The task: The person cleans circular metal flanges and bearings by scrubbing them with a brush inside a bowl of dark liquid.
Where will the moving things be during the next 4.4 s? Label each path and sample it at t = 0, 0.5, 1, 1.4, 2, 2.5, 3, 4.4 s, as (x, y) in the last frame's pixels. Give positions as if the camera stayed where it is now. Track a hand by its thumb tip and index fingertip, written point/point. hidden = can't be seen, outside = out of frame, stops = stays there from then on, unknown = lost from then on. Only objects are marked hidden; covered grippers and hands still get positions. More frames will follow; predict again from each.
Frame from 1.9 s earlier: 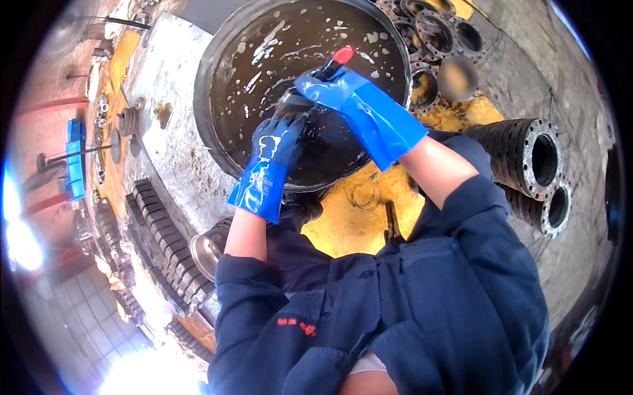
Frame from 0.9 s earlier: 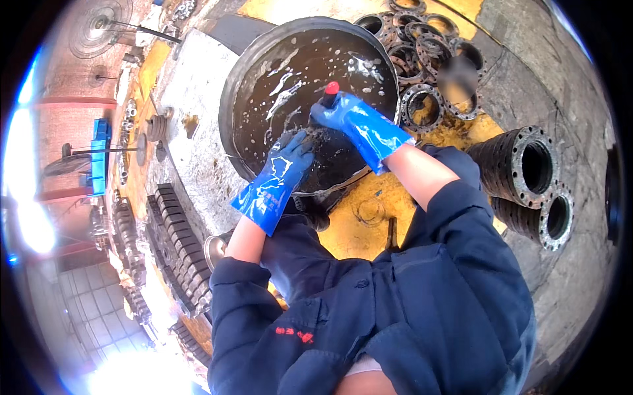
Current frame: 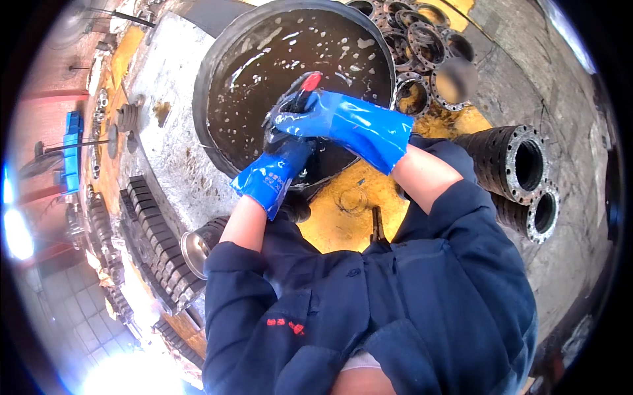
black brush with red-tipped handle: (298, 102) (315, 91) (297, 96) (303, 92) (321, 87) (299, 100) (296, 113) (305, 93)
left hand: (313, 137)/(315, 123) (310, 148)/(317, 139) (324, 126)/(324, 115) (329, 126)/(332, 114) (308, 128)/(308, 124) (304, 114)/(307, 106) (303, 121)/(304, 113) (293, 120)/(290, 104)
right hand: (289, 114)/(289, 112) (301, 100)/(308, 98) (280, 116)/(283, 111) (287, 109)/(293, 111) (303, 94)/(312, 95) (277, 115)/(277, 116) (282, 120)/(281, 117) (297, 93)/(299, 94)

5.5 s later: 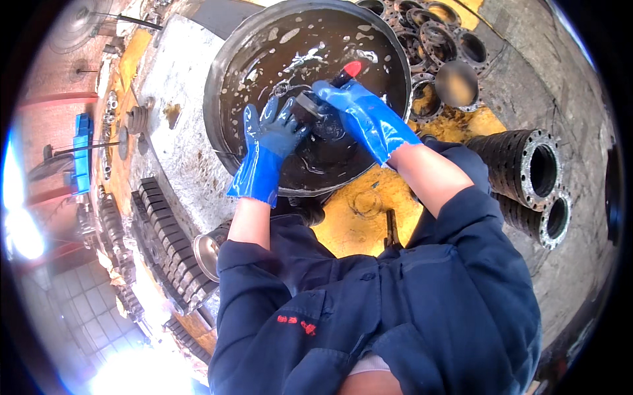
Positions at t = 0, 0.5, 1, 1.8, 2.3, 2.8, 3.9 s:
black brush with red-tipped handle: (328, 90) (326, 84) (308, 91) (312, 121) (287, 131) stops
left hand: (268, 119)/(286, 101) (234, 112)/(269, 93) (229, 115)/(264, 94) (325, 145)/(318, 134) (313, 131)/(309, 125) (300, 137)/(305, 124) (298, 137)/(298, 127)
right hand: (316, 91)/(316, 97) (308, 88)/(306, 92) (296, 93)/(291, 96) (302, 128)/(308, 119) (333, 107)/(338, 91) (339, 126)/(343, 101) (320, 120)/(318, 118)

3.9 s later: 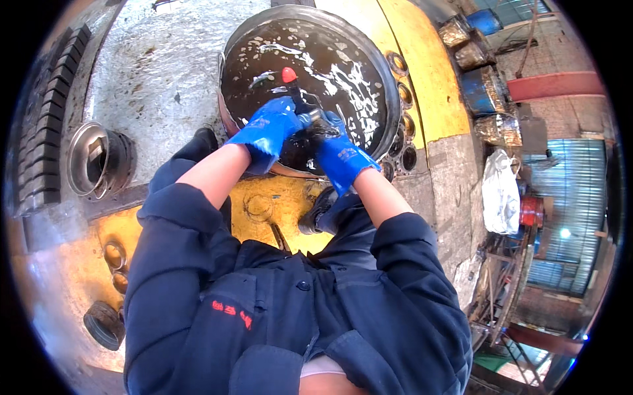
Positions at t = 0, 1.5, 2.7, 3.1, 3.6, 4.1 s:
black brush with red-tipped handle: (302, 102) (284, 106) (295, 105) (317, 102) (302, 96) (293, 99)
left hand: (312, 116)/(308, 109) (295, 116)/(286, 111) (309, 117)/(301, 112) (337, 121)/(334, 114) (324, 112)/(319, 108) (311, 114)/(302, 108)
right hand: (307, 118)/(301, 115) (310, 143)/(303, 134) (306, 138)/(308, 118) (333, 123)/(344, 111) (313, 133)/(311, 123) (352, 115)/(337, 109)

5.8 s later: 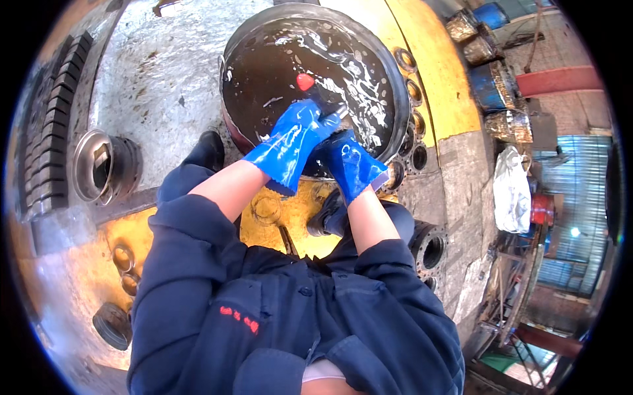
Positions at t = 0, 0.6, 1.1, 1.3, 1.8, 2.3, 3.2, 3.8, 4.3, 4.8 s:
black brush with red-tipped handle: (322, 103) (321, 103) (313, 100) (333, 108) (323, 114) (314, 112) (329, 119) (310, 112) (313, 105) (309, 112)
left hand: (335, 116)/(332, 106) (335, 118)/(335, 109) (337, 114)/(331, 106) (353, 129)/(353, 120) (331, 129)/(320, 121) (322, 125)/(321, 115) (345, 133)/(339, 120) (314, 125)/(303, 120) (329, 117)/(321, 109) (316, 122)/(307, 112)
right hand: (333, 114)/(314, 111) (373, 118)/(357, 103) (374, 114)/(354, 99) (367, 113)/(352, 99) (381, 111)/(364, 96) (372, 112)/(347, 94) (354, 109)/(330, 103) (351, 115)/(325, 109) (362, 125)/(339, 110) (310, 135)/(315, 116)

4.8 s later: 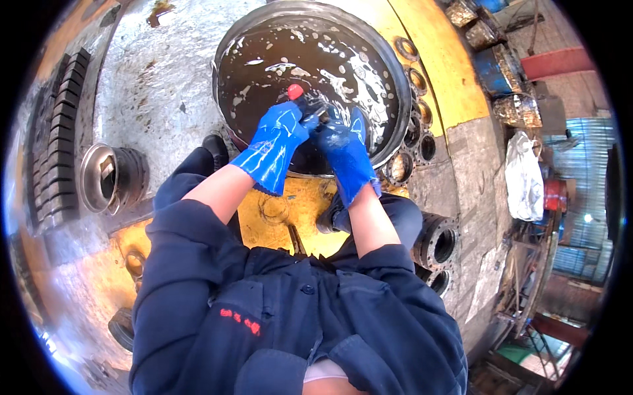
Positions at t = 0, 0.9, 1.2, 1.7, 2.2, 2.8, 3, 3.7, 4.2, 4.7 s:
black brush with red-tipped handle: (309, 108) (291, 95) (310, 104) (285, 103) (297, 95) (301, 89) (317, 93) (327, 88) (328, 87) (301, 77)
left hand: (316, 117)/(307, 108) (309, 107)/(300, 102) (330, 117)/(327, 118) (298, 117)/(289, 110) (314, 108)/(303, 101) (315, 104)/(303, 96) (335, 113)/(328, 102) (335, 109)/(316, 98) (334, 104)/(316, 95) (307, 93)/(296, 85)
right hand: (312, 131)/(316, 111) (348, 107)/(322, 105) (343, 100)/(323, 97) (322, 115)/(314, 114) (311, 128)/(322, 105) (325, 129)/(328, 107) (317, 119)/(313, 111) (310, 122)/(308, 118) (318, 116)/(315, 114) (327, 119)/(333, 113)

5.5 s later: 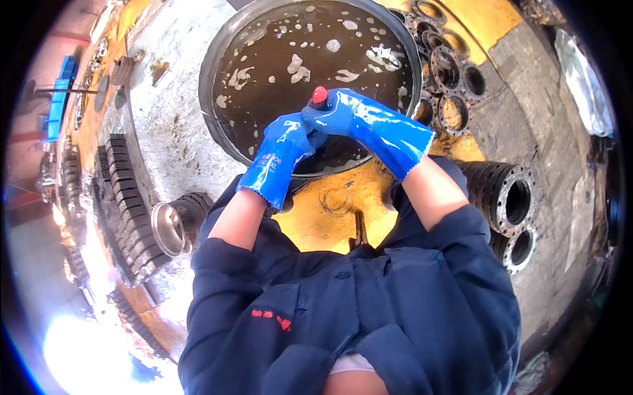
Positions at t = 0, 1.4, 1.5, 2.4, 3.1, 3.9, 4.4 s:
black brush with red-tipped handle: (316, 107) (361, 85) (356, 92) (338, 89) (326, 92) stops
left hand: (319, 139)/(312, 130) (312, 133)/(312, 129) (311, 135)/(310, 130) (292, 144)/(302, 123) (293, 149)/(301, 122) (304, 134)/(300, 130) (288, 135)/(287, 133)
right hand: (303, 117)/(310, 119) (340, 98)/(347, 97) (336, 100)/(346, 99) (332, 91)/(338, 91) (322, 97)/(330, 96) (322, 100)/(331, 97) (321, 101)/(326, 98)

